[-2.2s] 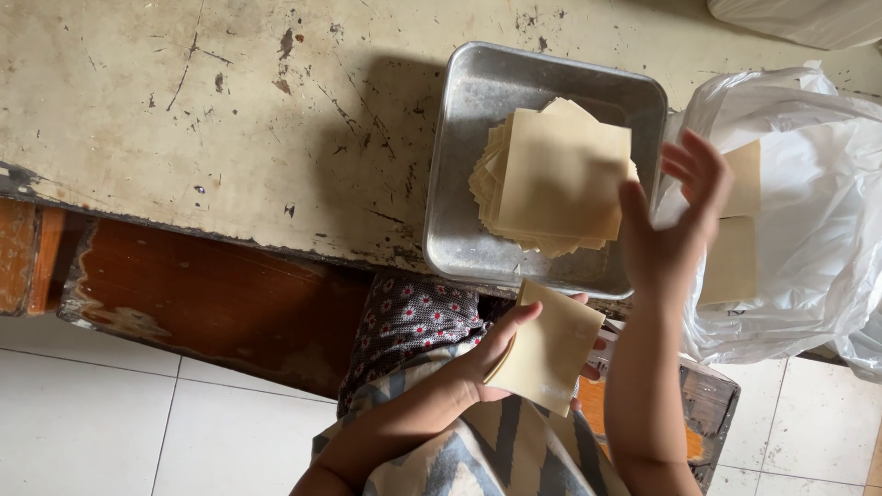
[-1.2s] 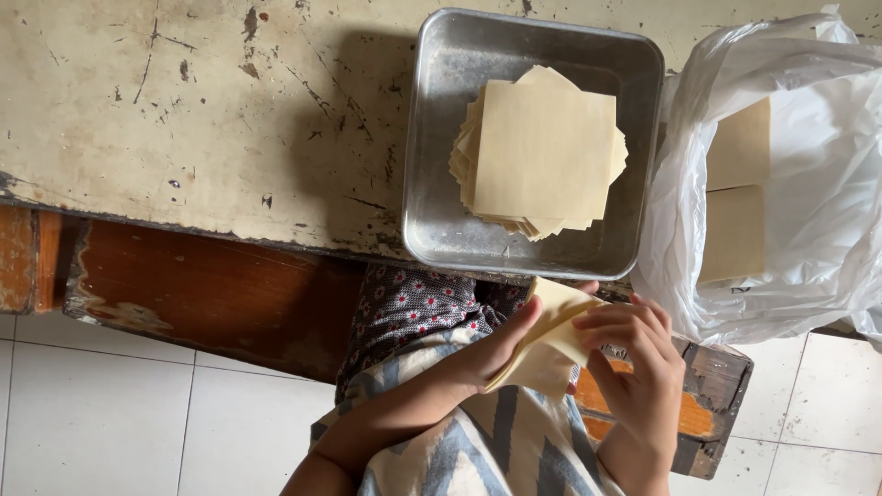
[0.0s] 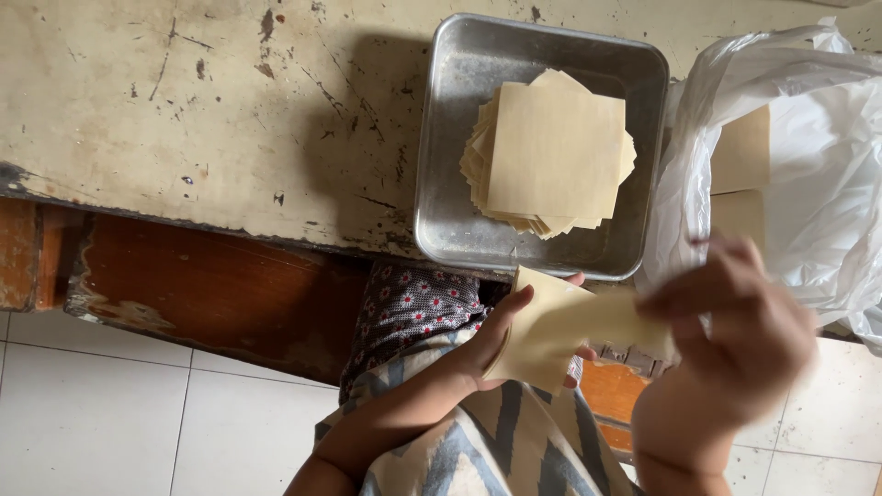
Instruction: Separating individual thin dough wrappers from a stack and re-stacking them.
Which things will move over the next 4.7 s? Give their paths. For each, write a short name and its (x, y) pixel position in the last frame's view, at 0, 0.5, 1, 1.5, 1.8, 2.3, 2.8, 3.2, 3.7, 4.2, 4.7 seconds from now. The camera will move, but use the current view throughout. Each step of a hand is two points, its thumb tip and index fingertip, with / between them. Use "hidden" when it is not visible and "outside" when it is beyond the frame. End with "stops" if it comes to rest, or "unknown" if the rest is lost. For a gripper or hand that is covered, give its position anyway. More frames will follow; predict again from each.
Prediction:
thin stack of square dough wrappers: (537, 331) (534, 330) (530, 327) (547, 333) (549, 332) (559, 334) (556, 334) (556, 334) (552, 344) (539, 331) (538, 338)
square dough wrapper: (606, 321) (548, 181) (551, 144) stops
square dough wrapper: hidden hidden hidden hidden hidden hidden hidden hidden (589, 327) (627, 298) (554, 189)
left hand: (533, 289)/(585, 284) (518, 290)/(572, 280) (513, 288)/(567, 277) (551, 320)/(583, 302) (564, 331)/(599, 289) (585, 346)/(601, 309) (586, 350)/(610, 291) (585, 354)/(609, 303) (577, 361)/(595, 300) (549, 351)/(575, 313) (543, 354)/(575, 304)
right hand: (683, 301)/(679, 316) (593, 118)/(611, 115) (609, 115)/(617, 86) (567, 323)/(566, 292) (551, 331)/(559, 290) (559, 335)/(571, 302) (564, 337)/(575, 305) (569, 333)/(579, 319) (611, 328)/(624, 335) (701, 291)/(689, 288) (628, 157)/(639, 159)

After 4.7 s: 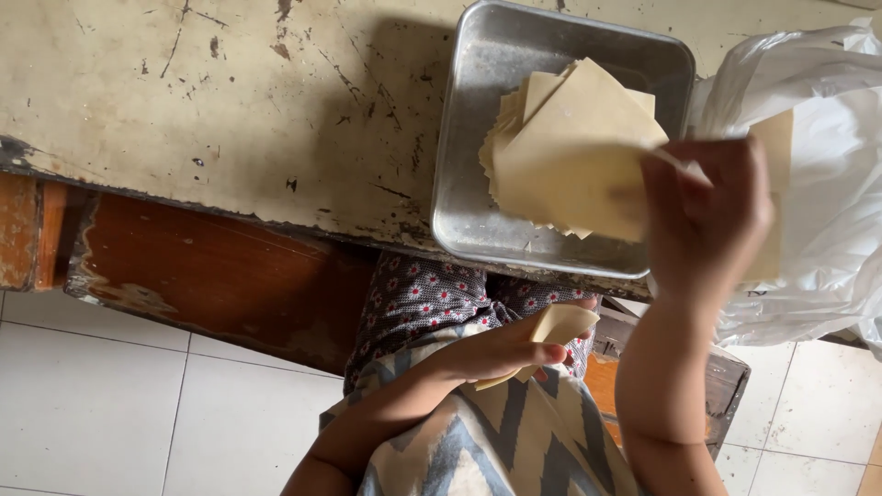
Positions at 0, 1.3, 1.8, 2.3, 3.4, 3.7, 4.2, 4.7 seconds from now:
thin stack of square dough wrappers: (554, 335) (536, 317) (547, 306) (542, 299) (545, 340) (545, 341) (544, 325) (530, 313)
square dough wrapper: (579, 185) (587, 141) stops
square dough wrapper: hidden hidden hidden hidden (614, 328) (627, 330) (664, 301) (699, 294)
left hand: (562, 352)/(591, 302) (507, 274)/(580, 270) (514, 269)/(575, 264) (516, 272)/(566, 254) (545, 306)/(593, 277) (546, 305)/(597, 280) (528, 294)/(590, 279) (505, 282)/(569, 265)
right hand: (660, 154)/(672, 156) (551, 353)/(556, 338) (509, 364)/(526, 331) (515, 361)/(524, 342) (670, 334)/(683, 330) (687, 332)/(701, 334) (753, 334)/(760, 351) (797, 302)/(790, 299)

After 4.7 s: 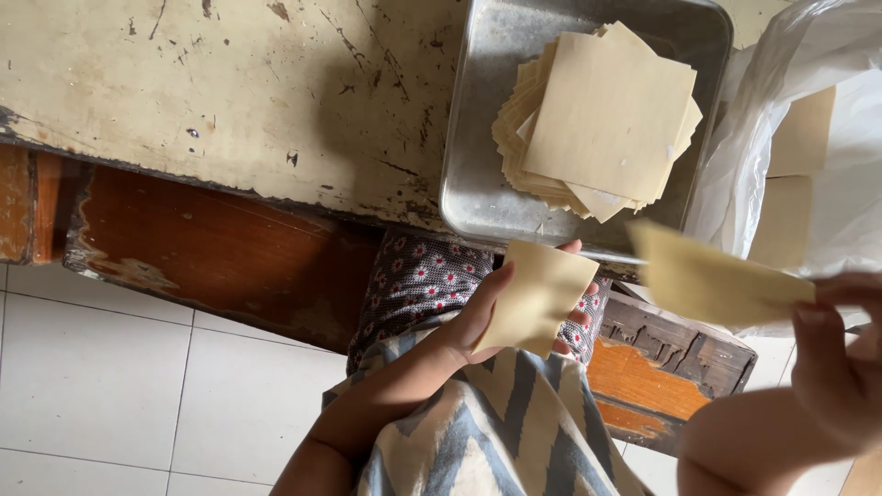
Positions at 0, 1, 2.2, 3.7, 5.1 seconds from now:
thin stack of square dough wrappers: (537, 298) (526, 298) (548, 277) (589, 285) (573, 323)
square dough wrapper: (714, 281) (610, 117) stops
square dough wrapper: hidden hidden hidden (625, 315) (740, 298)
left hand: (513, 265)/(580, 248) (499, 272)/(571, 246) (513, 253)/(568, 226) (576, 329)/(597, 331) (544, 353)/(572, 350)
right hand: (820, 292)/(813, 288) (655, 153)/(670, 127) (532, 333)/(536, 324) (689, 306)/(679, 305) (827, 293)/(778, 303)

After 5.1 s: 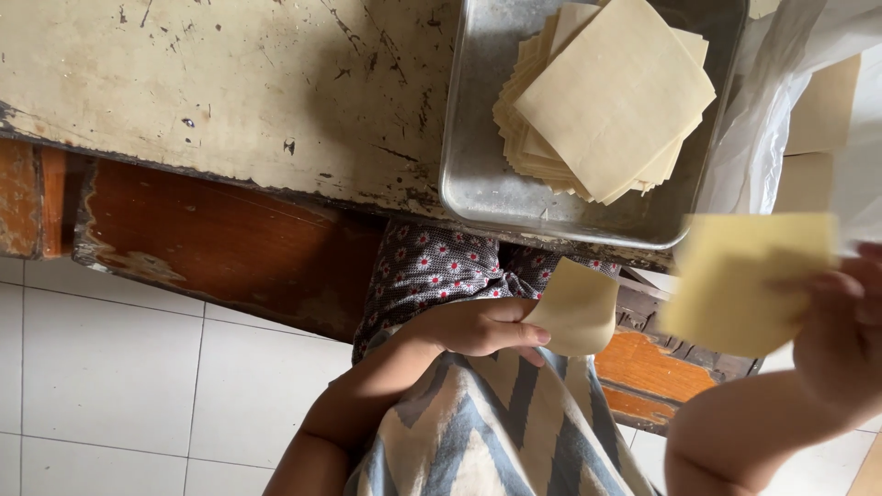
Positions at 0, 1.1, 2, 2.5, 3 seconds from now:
thin stack of square dough wrappers: (575, 309) (583, 312) (604, 102) stops
square dough wrapper: (750, 281) (622, 91) hidden hidden hidden
left hand: (545, 340)/(574, 336) (542, 343)/(586, 334) (495, 251)/(529, 183) (470, 248)/(509, 186) (456, 221)/(481, 177)
right hand: (843, 274)/(791, 285) (734, 162)/(750, 134) (679, 66)/(697, 61) (682, 44)/(731, 5) (813, 165)/(848, 140)

